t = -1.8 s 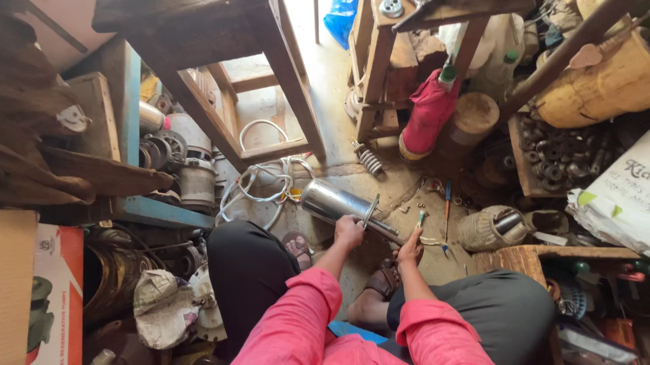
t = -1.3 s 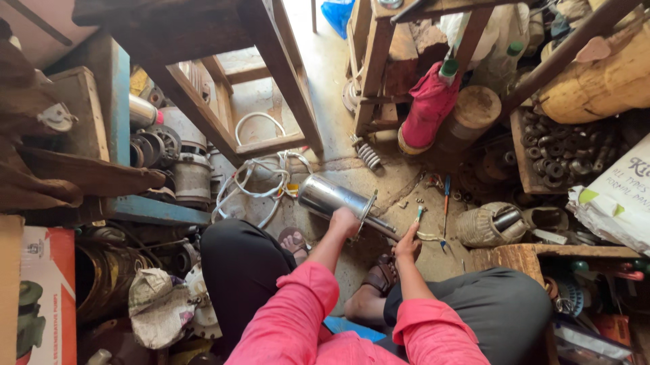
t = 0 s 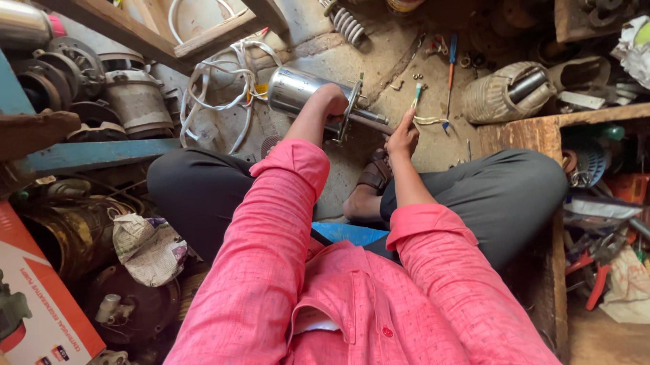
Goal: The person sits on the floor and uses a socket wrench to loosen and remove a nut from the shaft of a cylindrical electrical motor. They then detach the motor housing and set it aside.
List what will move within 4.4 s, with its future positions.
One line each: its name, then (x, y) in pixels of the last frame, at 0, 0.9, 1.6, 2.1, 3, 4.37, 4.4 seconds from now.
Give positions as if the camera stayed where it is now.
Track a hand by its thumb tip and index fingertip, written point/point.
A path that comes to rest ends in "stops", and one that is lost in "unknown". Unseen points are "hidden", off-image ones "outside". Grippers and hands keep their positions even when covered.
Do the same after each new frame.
shiny steel cylindrical motor: (307, 94) (306, 102) (307, 98) (307, 101) (305, 102) (304, 108) (305, 108)
T-handle socket wrench: (386, 129) (375, 138) (377, 141) (376, 144) (374, 151) (373, 140) (373, 140)
left hand: (333, 124)/(332, 123) (333, 125)/(333, 126) (338, 121)/(335, 128) (334, 131)/(335, 125) (330, 128)/(330, 135) (331, 130)/(330, 128) (332, 131)/(330, 128)
right hand: (416, 98)/(394, 123) (404, 111)/(392, 128) (405, 117)/(390, 140) (404, 123)/(388, 146) (402, 130)/(388, 154) (402, 110)/(386, 133) (402, 111)/(386, 133)

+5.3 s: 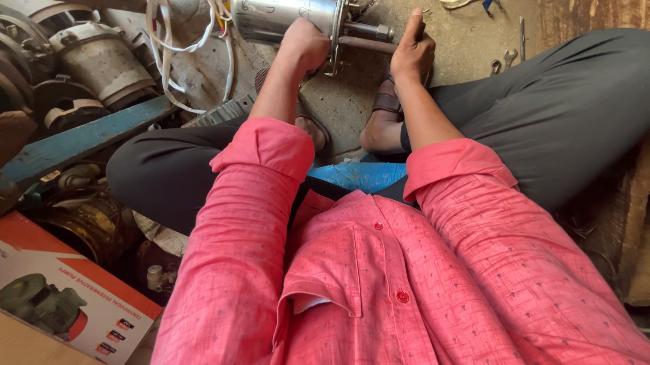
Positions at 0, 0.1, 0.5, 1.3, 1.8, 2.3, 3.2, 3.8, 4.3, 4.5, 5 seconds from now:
shiny steel cylindrical motor: (286, 16) (285, 17) (285, 17) (283, 22) (282, 25) (282, 23) (284, 26) (280, 26) (272, 37) (270, 27) (269, 18)
T-handle socket wrench: (384, 47) (383, 47) (383, 48) (380, 50) (379, 51) (381, 47) (445, 17) (432, 31) (432, 31) (432, 31) (431, 17)
small open-ended spanner: hidden hidden hidden (321, 47) (319, 50) (315, 46) (314, 50) (317, 15) outside outside outside
left hand: (328, 41)/(327, 57) (330, 39)/(329, 53) (331, 43)/(330, 55) (326, 52)/(327, 50) (325, 54)/(323, 49) (326, 43)/(324, 40) (339, 54)/(321, 62) (330, 45)/(318, 45) outside outside outside
right hand: outside/(401, 34) outside/(400, 32) outside/(403, 25) (412, 8)/(400, 44) (410, 6)/(401, 41) outside/(410, 18) outside outside/(357, 5) outside/(357, 28) outside (385, 53)/(407, 26)

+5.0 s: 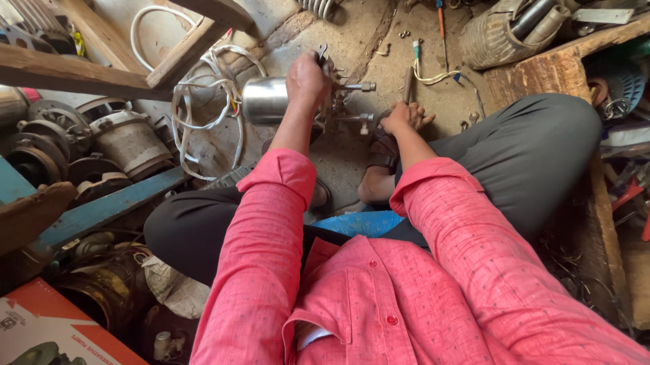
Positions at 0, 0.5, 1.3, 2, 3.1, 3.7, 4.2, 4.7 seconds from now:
shiny steel cylindrical motor: (279, 100) (281, 97) (281, 103) (279, 106) (279, 113) (280, 117) (282, 118) (286, 114)
T-handle socket wrench: (408, 93) (414, 66) (376, 86) (378, 94) (375, 100) (377, 98) (371, 94) (366, 103)
small open-ended spanner: (322, 55) (315, 74) (318, 93) (314, 98) (315, 99) (320, 102) (320, 99) (324, 98)
left hand: (330, 59)/(319, 57) (338, 75)/(322, 64) (336, 88)/(318, 82) (328, 89)/(320, 84) (330, 91)/(324, 89) (336, 105)/(319, 97) (336, 101)/(315, 90) (341, 101)/(322, 94)
right hand: (374, 121)/(389, 101) (395, 48)/(425, 31) (392, 54)/(382, 70) (395, 61)/(382, 80) (390, 83)/(401, 65) (395, 86)/(404, 108) (386, 91)/(404, 59) (380, 120)/(388, 94)

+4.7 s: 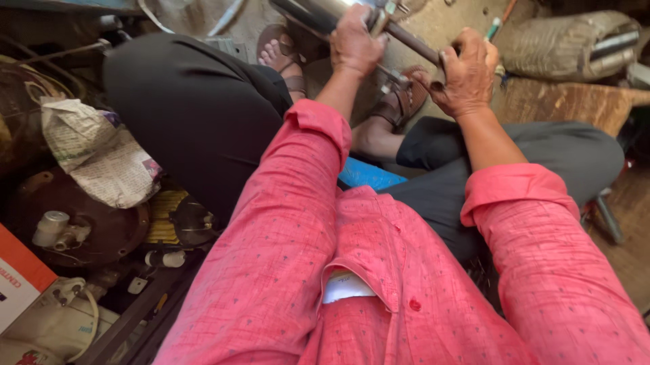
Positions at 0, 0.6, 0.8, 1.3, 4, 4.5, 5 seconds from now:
shiny steel cylindrical motor: (320, 10) (326, 13) (323, 15) (322, 21) hidden hidden outside
T-handle socket wrench: (425, 51) (428, 47) (434, 44) (438, 41) (418, 38) (416, 41) (410, 35)
left hand: (387, 33)/(373, 11) (391, 32)/(377, 9) (389, 31)/(377, 10) (391, 28)/(371, 29) unknown
right hand: (418, 76)/(444, 55) (466, 32)/(453, 42) (461, 61)/(486, 25) (456, 68)/(469, 31) (431, 45)/(442, 52) (421, 47)/(432, 52) (417, 41)/(420, 44)

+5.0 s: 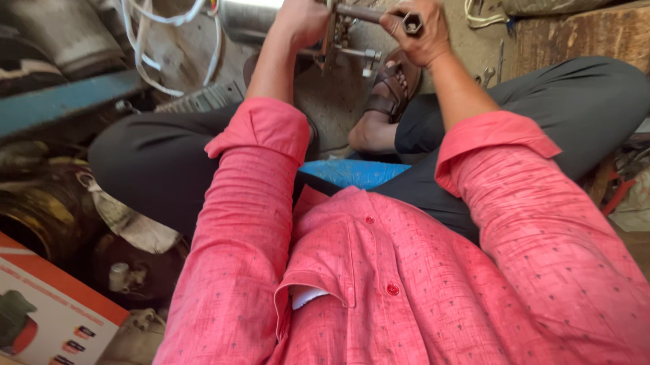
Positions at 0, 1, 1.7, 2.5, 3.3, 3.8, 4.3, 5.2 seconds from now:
shiny steel cylindrical motor: (266, 16) (268, 29) (269, 33) (270, 24) (272, 18) (262, 4) (265, 2) (268, 4)
T-handle socket wrench: (374, 16) (374, 27) (365, 28) (365, 18) (381, 25) (400, 53) (391, 35) (379, 27)
left hand: (331, 17)/(328, 15) (322, 24)/(315, 26) (322, 25)/(313, 27) (330, 29)/(325, 25) (329, 31)/(318, 40) (320, 26)/(308, 17) (333, 18)/(313, 11) (333, 20)/(324, 11)
right hand: (380, 21)/(388, 20) (386, 23)/(392, 27) (375, 43)/(372, 21) (372, 15)/(390, 26) (376, 14)/(387, 22) (390, 39)/(408, 31) (384, 51)/(400, 26) (385, 21)/(387, 21)

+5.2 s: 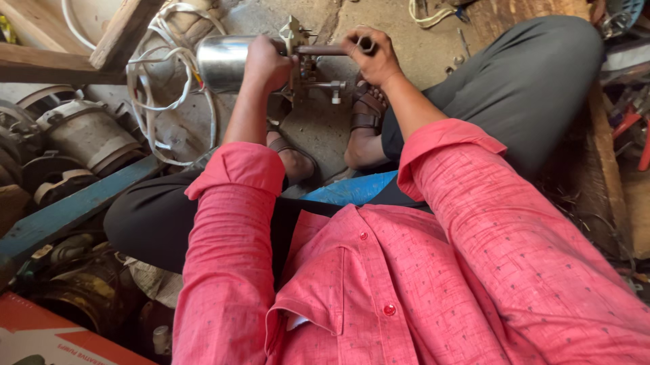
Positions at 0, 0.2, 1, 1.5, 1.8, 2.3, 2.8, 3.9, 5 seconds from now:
T-handle socket wrench: (335, 50) (331, 51) (333, 50) (337, 46) (337, 41) (340, 35) (344, 46) (337, 79) (338, 63)
left hand: (297, 57)/(288, 54) (297, 57)/(289, 54) (295, 59)/(290, 56) (296, 51)/(291, 49) (282, 53)/(281, 55) (289, 66)/(288, 79) (290, 70)/(290, 75) (283, 72)/(283, 85) (288, 68)/(283, 68)
right hand: (338, 43)/(342, 42) (334, 44)/(341, 44) (345, 39)/(354, 48) (344, 32)/(351, 44) (340, 25)/(351, 35) (343, 19)/(356, 27) (354, 55)/(351, 40) (339, 53)/(348, 60) (351, 35)/(362, 73)

